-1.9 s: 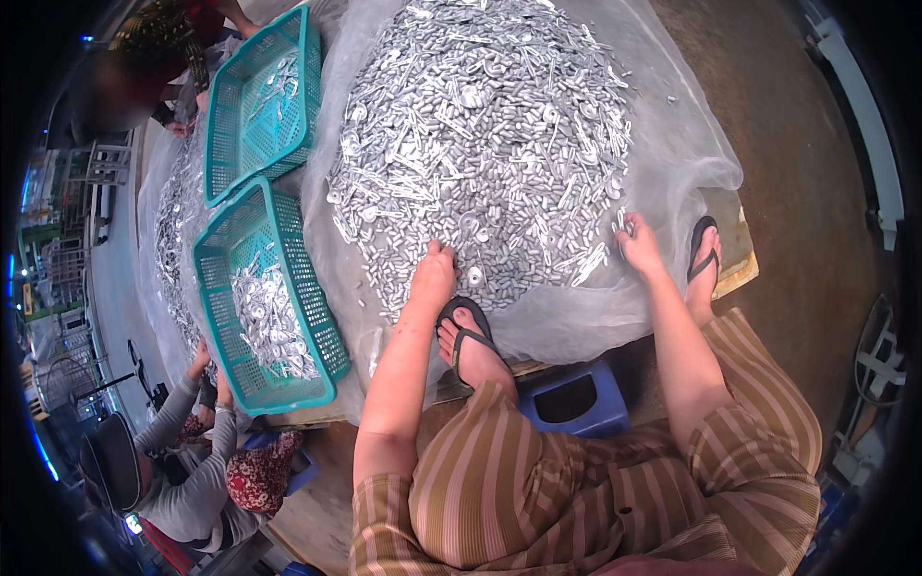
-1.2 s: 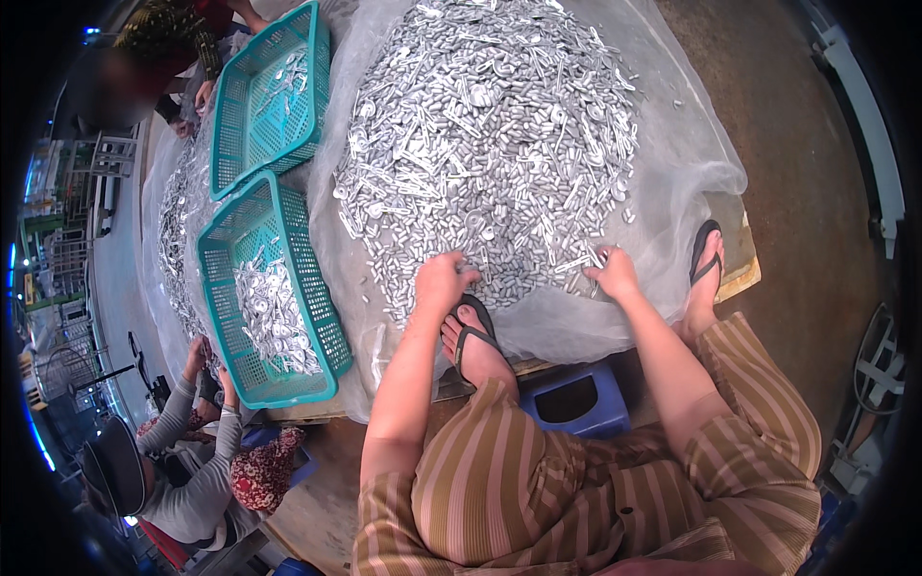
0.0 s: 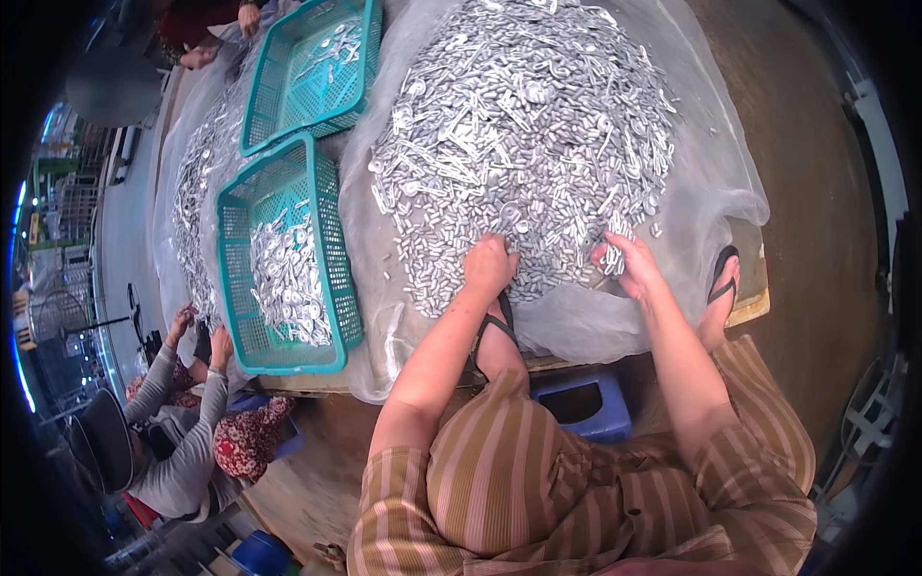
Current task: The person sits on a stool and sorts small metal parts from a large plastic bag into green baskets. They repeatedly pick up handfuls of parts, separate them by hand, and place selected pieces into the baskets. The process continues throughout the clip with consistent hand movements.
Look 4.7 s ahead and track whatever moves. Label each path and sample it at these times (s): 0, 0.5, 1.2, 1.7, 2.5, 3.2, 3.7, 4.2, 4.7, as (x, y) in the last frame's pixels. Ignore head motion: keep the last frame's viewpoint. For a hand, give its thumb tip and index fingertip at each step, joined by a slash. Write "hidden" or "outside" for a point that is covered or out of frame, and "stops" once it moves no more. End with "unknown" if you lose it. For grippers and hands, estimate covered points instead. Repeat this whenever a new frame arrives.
bunch of long metal clips: (612, 258) (615, 265) (605, 258) (489, 228) hidden hidden hidden hidden hidden
round metal disc: (509, 242) (464, 243) hidden hidden hidden hidden hidden hidden hidden
bunch of long metal clips: hidden hidden hidden hidden hidden (620, 239) (604, 244) (606, 244) (595, 251)
round metal disc: hidden hidden hidden hidden hidden (483, 254) (470, 239) (458, 224) hidden
left hand: (514, 255)/(502, 250) (476, 236)/(475, 233) (452, 229)/(453, 232) (494, 233)/(502, 217) (366, 221)/(340, 219) (492, 271)/(483, 245) (493, 254)/(476, 237) (462, 238)/(454, 243) (443, 278)/(443, 271)
right hand: (607, 234)/(602, 231) (606, 274)/(612, 263) (599, 248)/(601, 237) (493, 244)/(493, 209) (581, 228)/(594, 215) (616, 243)/(612, 237) (605, 246)/(609, 241) (599, 256)/(596, 249) (596, 252)/(593, 248)

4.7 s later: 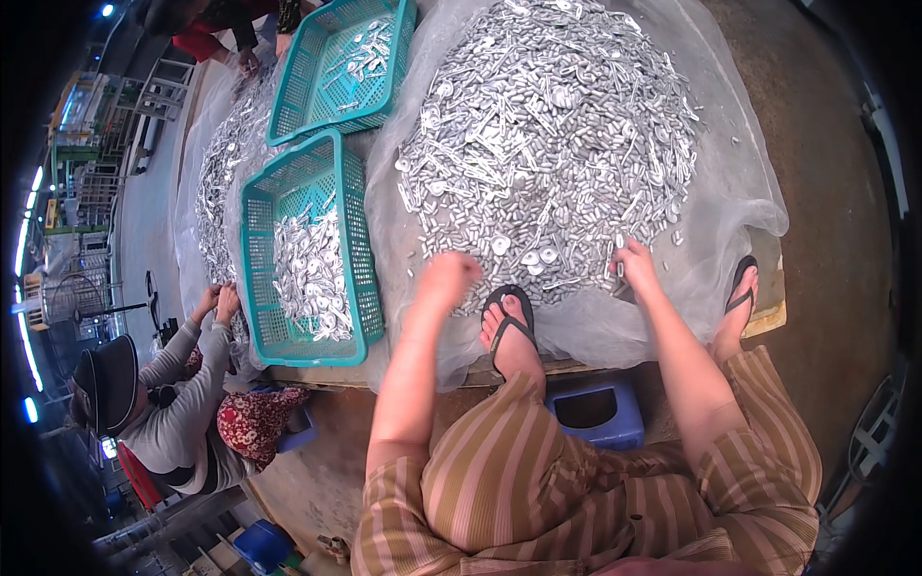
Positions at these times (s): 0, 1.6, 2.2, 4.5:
left hand: (469, 274)/(470, 268) (543, 264)/(530, 245) (544, 257)/(542, 236) (525, 236)/(526, 221)
right hand: (620, 257)/(618, 253) (594, 267)/(603, 249) (604, 258)/(619, 251) (626, 249)/(624, 250)

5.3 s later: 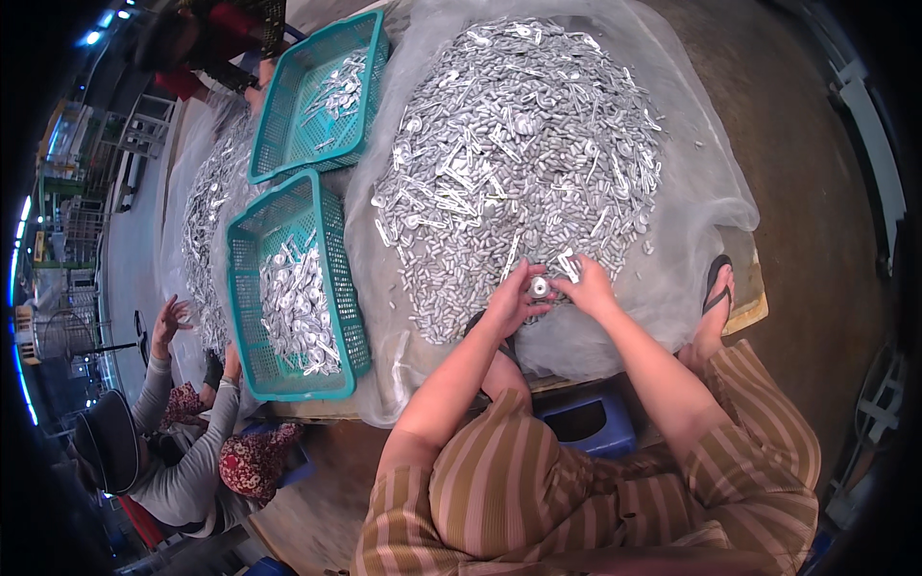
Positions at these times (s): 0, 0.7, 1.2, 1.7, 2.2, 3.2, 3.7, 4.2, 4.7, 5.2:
bunch of long metal clips: hidden hidden hidden hidden hidden (522, 285) (538, 272) (551, 267) (487, 289) (539, 272)
round metal disc: hidden hidden hidden hidden hidden hidden (459, 281) (324, 292) hidden hidden
round metal disc: hidden hidden hidden hidden hidden hidden hidden (426, 278) (435, 279) (407, 304)
left hand: (521, 262)/(543, 271) (287, 270)/(292, 265) (494, 171)/(485, 122) (493, 272)/(499, 233) (445, 281)/(440, 257) (462, 292)/(448, 278) (467, 290)/(461, 284) (344, 289)/(333, 290) (473, 307)/(447, 299) (416, 305)/(411, 286)
right hand: (556, 286)/(568, 260) (579, 259)/(579, 235) (544, 183)/(529, 134) (559, 274)/(548, 247) (521, 256)/(532, 240) (520, 301)/(524, 276) (525, 281)/(530, 276) (538, 242)/(540, 248) (492, 300)/(495, 282) (517, 265)/(523, 260)

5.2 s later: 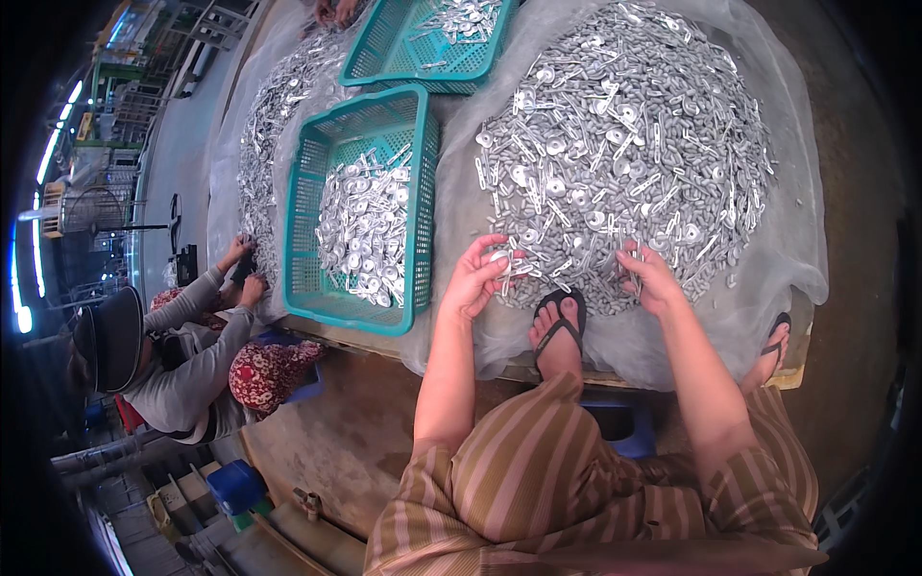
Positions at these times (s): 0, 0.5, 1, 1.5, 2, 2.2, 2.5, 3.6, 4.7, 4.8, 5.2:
bunch of long metal clips: (635, 268) (602, 273) (560, 262) hidden hidden hidden hidden hidden hidden hidden hidden
left hand: (506, 261)/(504, 239) (510, 235)/(491, 212) (557, 253)/(558, 240) (419, 231)/(389, 215) (533, 278)/(539, 254) (518, 280)/(515, 262) (506, 268)/(500, 258) (492, 278)/(489, 264) (549, 280)/(551, 263) (541, 277)/(542, 259) (553, 288)/(555, 274)
right hand: (617, 253)/(622, 249) (603, 248)/(591, 249) (591, 248)/(577, 242) (675, 225)/(679, 218) (616, 272)/(610, 263) (618, 267)/(619, 261) (619, 260)/(618, 247) (629, 279)/(623, 274) (604, 272)/(603, 266) stops

